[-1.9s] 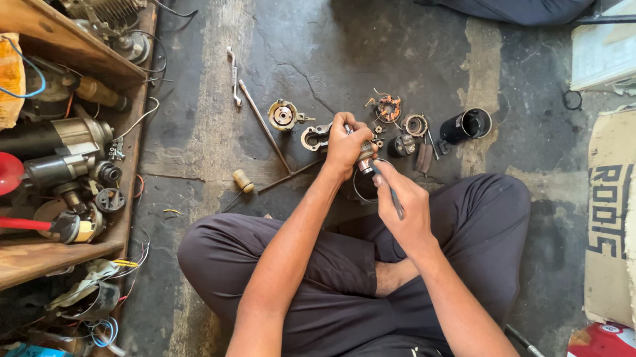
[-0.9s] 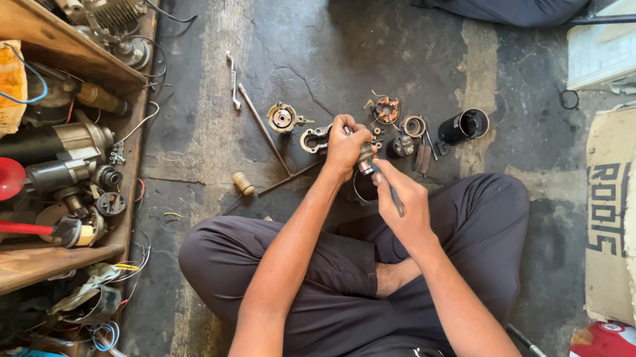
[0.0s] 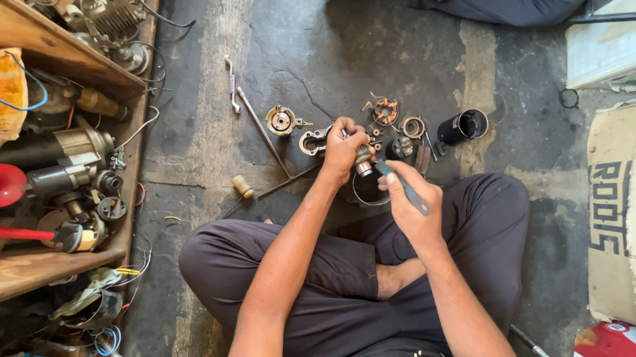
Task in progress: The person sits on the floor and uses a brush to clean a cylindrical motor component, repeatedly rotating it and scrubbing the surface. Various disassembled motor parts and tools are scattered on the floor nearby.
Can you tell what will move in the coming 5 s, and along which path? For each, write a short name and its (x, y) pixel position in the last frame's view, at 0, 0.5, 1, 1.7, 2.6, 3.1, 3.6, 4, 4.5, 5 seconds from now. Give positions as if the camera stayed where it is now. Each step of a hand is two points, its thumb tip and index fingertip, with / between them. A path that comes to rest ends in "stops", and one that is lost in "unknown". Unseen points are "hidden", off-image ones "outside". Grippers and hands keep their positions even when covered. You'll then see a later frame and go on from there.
flat grey metal scraper blade: (404, 188) (397, 188) (386, 195) (393, 193) (385, 189) (386, 187) (386, 191) (386, 190) (384, 191) (397, 190)
right hand: (389, 174)/(387, 162) (381, 176)/(377, 164) (374, 184)/(370, 169) (377, 180)/(375, 166) (373, 179)/(368, 163) (374, 177)/(370, 161) (374, 179)/(369, 163) (375, 180)/(370, 162) (374, 181)/(370, 162) (379, 178)/(378, 164)

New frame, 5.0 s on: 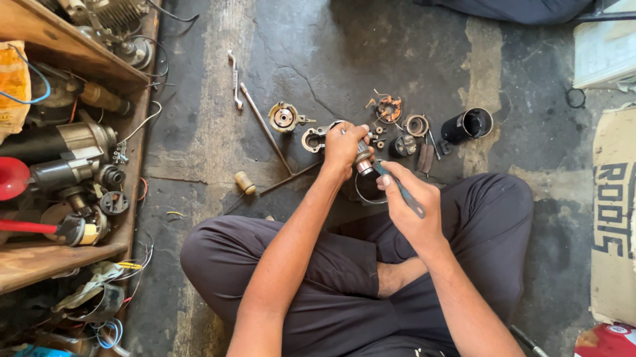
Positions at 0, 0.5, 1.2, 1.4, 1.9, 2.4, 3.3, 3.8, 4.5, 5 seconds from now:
flat grey metal scraper blade: (401, 189) (394, 190) (398, 190) (392, 189) (394, 189) (392, 189) (392, 185) (390, 185) (388, 192) (391, 181)
right hand: (384, 177)/(383, 162) (379, 178)/(377, 164) (381, 178)/(380, 164) (377, 179)/(377, 165) (379, 178)/(379, 164) (376, 178)/(374, 164) (376, 174)/(371, 160) (376, 173)/(373, 157) (375, 177)/(372, 160) (372, 168)/(371, 157)

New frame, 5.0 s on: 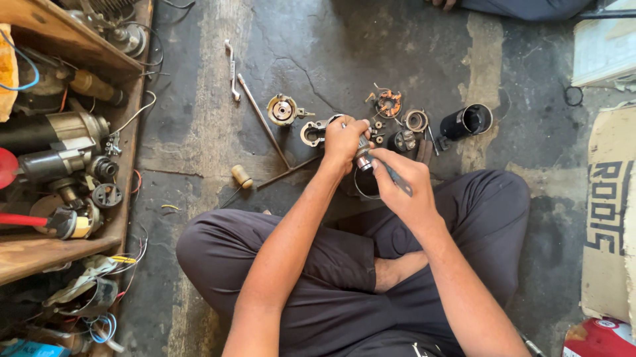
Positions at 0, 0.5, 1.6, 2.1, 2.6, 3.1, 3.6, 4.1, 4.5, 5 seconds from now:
flat grey metal scraper blade: (393, 176) (394, 174) (396, 179) (407, 178) (401, 178) (396, 176) (396, 178) (399, 179) stops
right hand: (374, 163)/(373, 151) (377, 161)/(374, 150) (378, 162)/(376, 150) (389, 164)/(385, 155) (382, 167)/(380, 157) (380, 161)/(378, 152) stops

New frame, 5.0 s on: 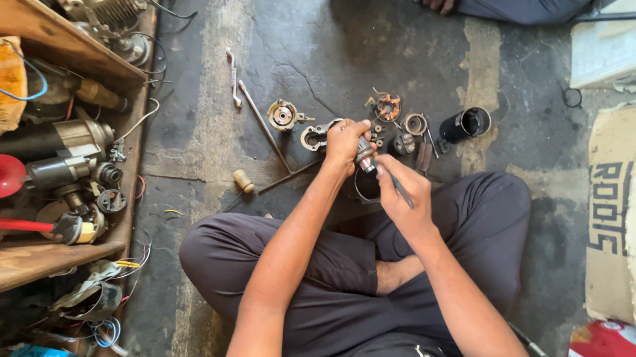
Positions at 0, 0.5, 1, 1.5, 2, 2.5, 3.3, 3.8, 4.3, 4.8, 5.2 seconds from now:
flat grey metal scraper blade: (396, 184) (393, 184) (395, 181) (392, 177) (394, 179) (393, 180) (394, 181) (394, 175) (395, 175) (407, 177) (411, 187)
right hand: (379, 164)/(376, 155) (378, 167)/(377, 156) (379, 164)/(376, 155) (378, 162)/(376, 150) (377, 165)/(375, 154) (378, 164)/(376, 152) (378, 167)/(376, 154) (377, 163)/(375, 153) (378, 163)/(376, 152) (384, 166)/(380, 159) (391, 175)/(394, 162)

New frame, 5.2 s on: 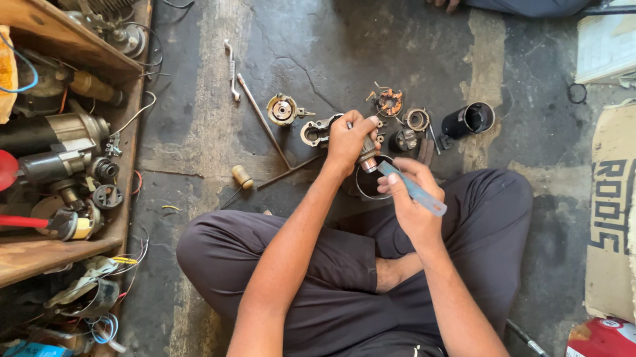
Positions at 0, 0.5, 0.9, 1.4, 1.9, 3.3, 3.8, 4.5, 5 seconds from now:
flat grey metal scraper blade: (412, 188) (401, 187) (396, 184) (393, 185) (407, 186) (403, 178) (399, 177) (402, 174) (414, 177)
right hand: (392, 176)/(395, 163) (383, 174)/(384, 164) (377, 170)/(377, 162) (380, 168)/(380, 160) (387, 174)/(388, 165) (385, 165)/(385, 159) (382, 159)/(383, 151) (384, 162)/(383, 157) (390, 166)/(392, 158)

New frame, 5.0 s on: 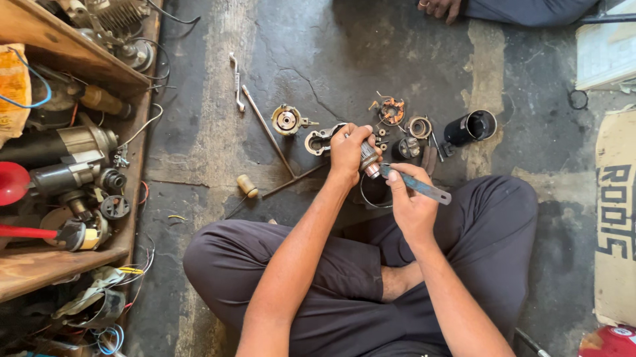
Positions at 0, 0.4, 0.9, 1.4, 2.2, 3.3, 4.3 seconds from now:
flat grey metal scraper blade: (416, 184) (415, 183) (417, 182) (412, 188) (396, 191) stops
right hand: (392, 173)/(394, 166) (393, 170)/(396, 163) (387, 175)/(393, 166) (386, 177)/(389, 174) (379, 175)/(378, 171) stops

